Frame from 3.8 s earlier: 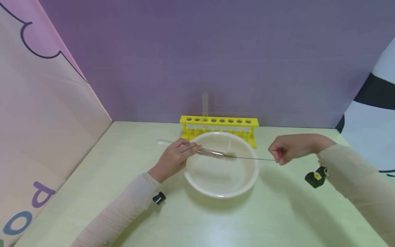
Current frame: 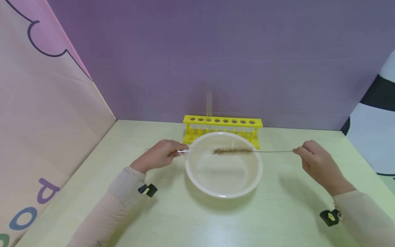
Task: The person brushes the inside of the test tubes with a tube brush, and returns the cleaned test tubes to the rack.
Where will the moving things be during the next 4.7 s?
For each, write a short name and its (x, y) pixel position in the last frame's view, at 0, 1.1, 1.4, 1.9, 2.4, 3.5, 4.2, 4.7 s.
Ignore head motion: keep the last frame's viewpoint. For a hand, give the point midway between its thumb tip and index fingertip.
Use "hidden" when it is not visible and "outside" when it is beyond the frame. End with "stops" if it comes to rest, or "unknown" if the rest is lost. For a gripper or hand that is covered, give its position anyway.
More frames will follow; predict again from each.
clear glass test tube: (178, 151) (178, 151) (179, 151) (179, 150) (180, 151) (182, 149) (184, 148) (185, 145)
wire-handled tube brush: (257, 151) (257, 150) (257, 149) (257, 149) (255, 150) (247, 154) (244, 154) (241, 152)
left hand: (185, 151) (187, 152) (187, 152) (188, 152) (188, 152) (189, 151) (191, 149) (191, 145)
right hand: (299, 153) (300, 152) (301, 151) (301, 152) (297, 152) (286, 158) (282, 158) (279, 158)

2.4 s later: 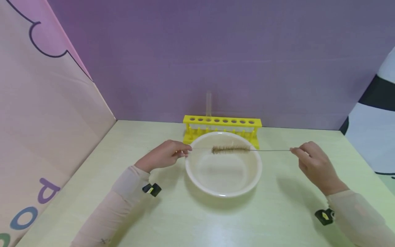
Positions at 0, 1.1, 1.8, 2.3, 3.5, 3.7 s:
clear glass test tube: (180, 150) (182, 149) (184, 147) (185, 144) (189, 144) (189, 144)
wire-handled tube brush: (255, 150) (246, 154) (244, 154) (241, 152) (236, 154) (235, 154)
left hand: (188, 152) (189, 151) (191, 149) (191, 145) (196, 145) (196, 145)
right hand: (296, 151) (286, 157) (281, 157) (278, 157) (272, 160) (271, 160)

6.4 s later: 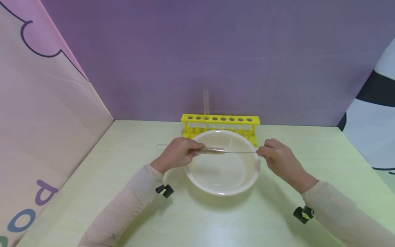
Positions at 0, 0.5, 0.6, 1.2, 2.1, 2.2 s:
clear glass test tube: (190, 149) (192, 149) (192, 149) (195, 150) (200, 151) (200, 151)
wire-handled tube brush: (222, 152) (220, 152) (220, 152) (218, 152) (214, 153) (214, 153)
left hand: (202, 150) (205, 150) (205, 151) (208, 152) (212, 153) (212, 153)

